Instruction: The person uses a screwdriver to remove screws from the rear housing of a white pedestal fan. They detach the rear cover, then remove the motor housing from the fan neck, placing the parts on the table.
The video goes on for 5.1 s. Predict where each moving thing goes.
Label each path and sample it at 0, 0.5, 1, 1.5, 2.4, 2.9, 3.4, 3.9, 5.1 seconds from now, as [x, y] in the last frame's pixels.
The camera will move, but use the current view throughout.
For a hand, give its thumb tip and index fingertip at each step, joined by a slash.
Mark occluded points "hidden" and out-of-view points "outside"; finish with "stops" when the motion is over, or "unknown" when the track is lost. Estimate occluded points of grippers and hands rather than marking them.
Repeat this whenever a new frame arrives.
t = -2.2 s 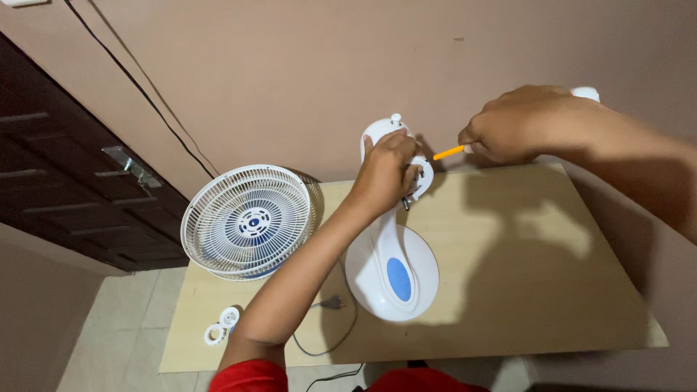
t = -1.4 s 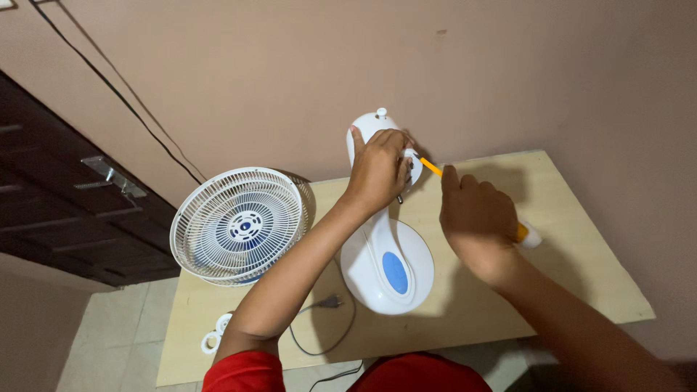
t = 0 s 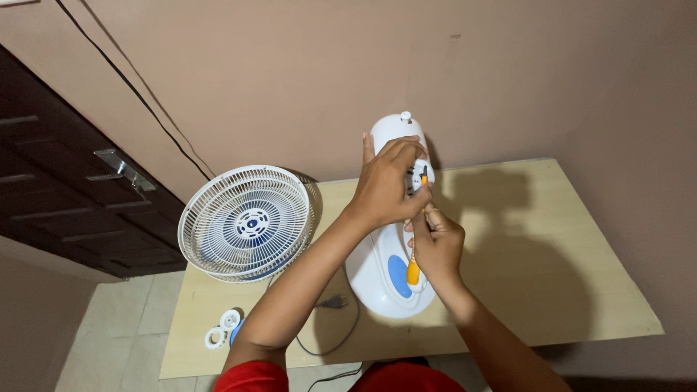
orange and white screwdriver: [419, 231] [416, 225] [415, 224] [416, 227] [426, 229] [430, 231] [446, 204] stops
left hand: [425, 189]/[420, 161] [428, 193]/[422, 161] [426, 190]/[419, 157] [428, 186]/[417, 159] [424, 178]/[418, 160] [415, 176]/[418, 162] stops
right hand: [415, 211]/[414, 196] [413, 210]/[436, 190] [412, 198]/[433, 175] [418, 192]/[432, 169] [417, 209]/[431, 175] [422, 207]/[430, 177] [419, 186]/[437, 183] [422, 189]/[437, 182] [415, 186]/[437, 167]

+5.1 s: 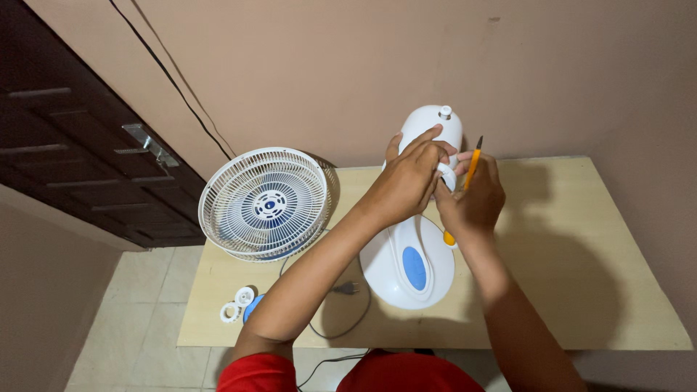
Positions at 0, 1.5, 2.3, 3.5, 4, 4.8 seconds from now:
orange and white screwdriver: [464, 193] [533, 183] [536, 145] [474, 230] [434, 227] [430, 248]
right hand: [435, 177]/[461, 158] [487, 177]/[481, 172] [497, 159]/[483, 164] [453, 189]/[448, 198] [435, 189]/[427, 184] [433, 220]/[433, 204]

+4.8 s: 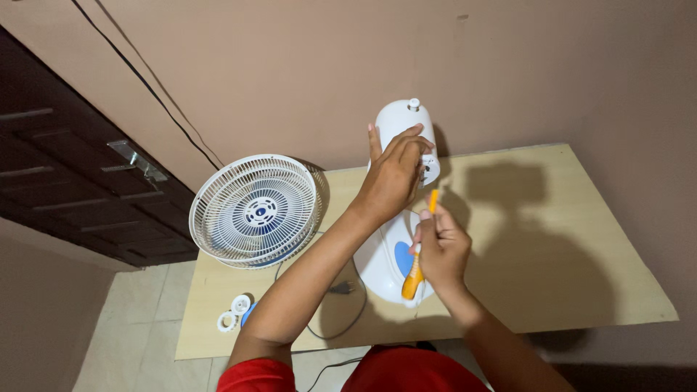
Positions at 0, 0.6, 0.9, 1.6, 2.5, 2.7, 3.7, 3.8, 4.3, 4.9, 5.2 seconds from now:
orange and white screwdriver: [423, 242] [444, 204] [430, 213] [432, 213] [441, 180] [436, 179] [437, 169] [436, 168] [459, 164] [437, 172] [434, 172]
white fan body with motor housing and base: [399, 216] [399, 218] [400, 217] [401, 217] [412, 203] [414, 201] [425, 197] [423, 197] [421, 198] [423, 197] [416, 199]
left hand: [417, 164]/[424, 152] [417, 166]/[424, 156] [417, 166]/[426, 154] [420, 172]/[427, 158] [421, 170]/[422, 159] [420, 169]/[421, 157] [420, 172]/[423, 154] [422, 171]/[424, 153] [425, 173]/[429, 160] [423, 205]/[406, 138] [418, 197]/[397, 136]
right hand: [424, 214]/[423, 199] [418, 194]/[444, 174] [417, 200]/[429, 188] [424, 196]/[435, 187] [433, 188]/[428, 191] [426, 187]/[426, 191] [427, 192]/[416, 190] [426, 193]/[415, 191] [430, 195]/[423, 192] [430, 191]/[420, 192] [429, 188]/[418, 187]

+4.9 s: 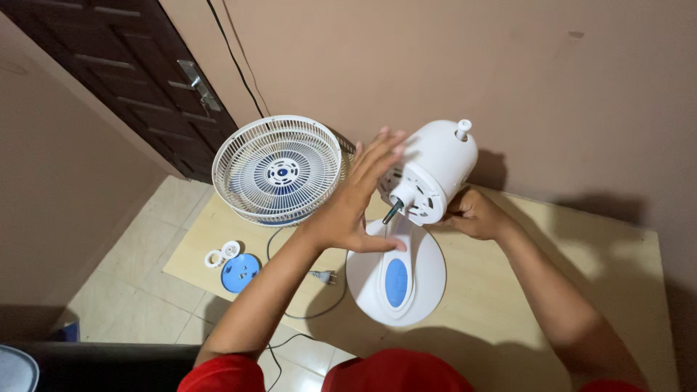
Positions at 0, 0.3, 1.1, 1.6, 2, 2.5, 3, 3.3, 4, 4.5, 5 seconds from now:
orange and white screwdriver: [460, 204] [454, 204] [488, 232] [469, 234] [462, 223] [454, 224] [486, 221] [494, 195] [515, 192] [546, 186] [546, 172]
white fan body with motor housing and base: [404, 232] [403, 229] [398, 229] [403, 231] [405, 232] [405, 232] [398, 232] [397, 226] [384, 219] [379, 222] [368, 222]
left hand: [404, 239]/[409, 159] [413, 226]/[406, 152] [413, 224]/[395, 152] [405, 216]/[378, 164] [404, 214]/[380, 170] [402, 208]/[386, 187] [454, 225]/[377, 163] [455, 205]/[409, 122] [442, 198]/[411, 129] [438, 200]/[407, 132] [444, 199]/[411, 128]
right hand: [444, 221]/[432, 218] [441, 218]/[430, 213] [445, 220]/[449, 219] [441, 223]/[444, 216] [433, 210]/[442, 209] [424, 211]/[434, 212] [486, 210]/[477, 192] [487, 179]/[476, 174] [478, 185]/[475, 179] [477, 174]/[480, 180] [468, 165]/[472, 173]

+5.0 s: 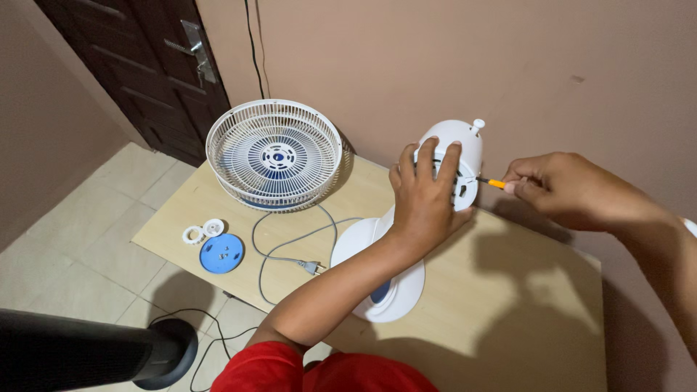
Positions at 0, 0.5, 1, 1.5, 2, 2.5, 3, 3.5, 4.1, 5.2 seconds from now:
orange and white screwdriver: [572, 201] [574, 207] [575, 207] [583, 205] [587, 185] [555, 227] [470, 258] [448, 255] [438, 302] [447, 303]
white fan body with motor housing and base: [399, 225] [392, 219] [389, 219] [386, 218] [386, 219] [388, 223] [394, 225] [397, 226] [397, 225] [405, 232]
left hand: [469, 213]/[458, 144] [471, 211]/[467, 142] [471, 207]/[472, 133] [465, 208]/[472, 137] [463, 210]/[467, 137] [465, 209]/[463, 153] [460, 198]/[461, 155] [453, 193]/[461, 164] [464, 224]/[463, 167] [427, 334]/[428, 318]
right hand: [503, 185]/[501, 193] [512, 186]/[513, 194] [505, 184]/[508, 187] [504, 187]/[510, 194] [514, 180]/[513, 187] [500, 192]/[502, 200] [463, 202]/[465, 214] [453, 211]/[459, 218] [443, 250]/[441, 260] [491, 280]/[478, 275]

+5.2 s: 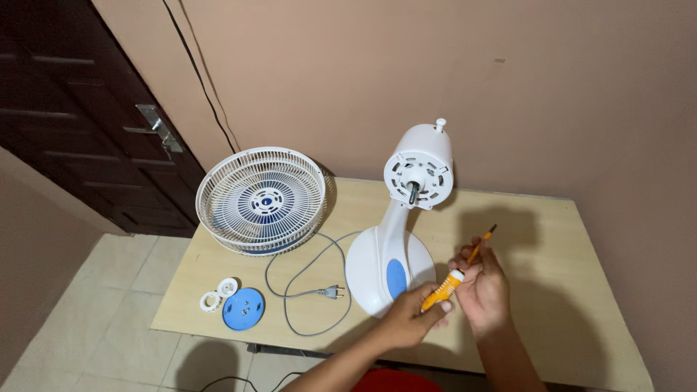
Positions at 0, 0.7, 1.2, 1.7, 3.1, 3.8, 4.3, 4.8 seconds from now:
orange and white screwdriver: [456, 275] [469, 221] [465, 182] [466, 180] [451, 215] [489, 158] [485, 118] [475, 108]
white fan body with motor housing and base: [396, 221] [396, 221] [419, 214] [423, 214] [390, 208] [391, 219] stops
left hand: [448, 307]/[445, 294] [371, 191]/[367, 176] [402, 158]/[399, 140] [413, 176]/[406, 160] [402, 173]/[399, 159] [412, 174]/[402, 159] [425, 171]/[398, 127] [429, 171]/[396, 127]
right hand: [486, 243]/[474, 243] [456, 215]/[465, 201] [459, 171]/[452, 155] [461, 177]/[450, 160] [455, 242]/[462, 211] [518, 161]/[560, 133] [507, 104]/[541, 67] [493, 92]/[524, 46]

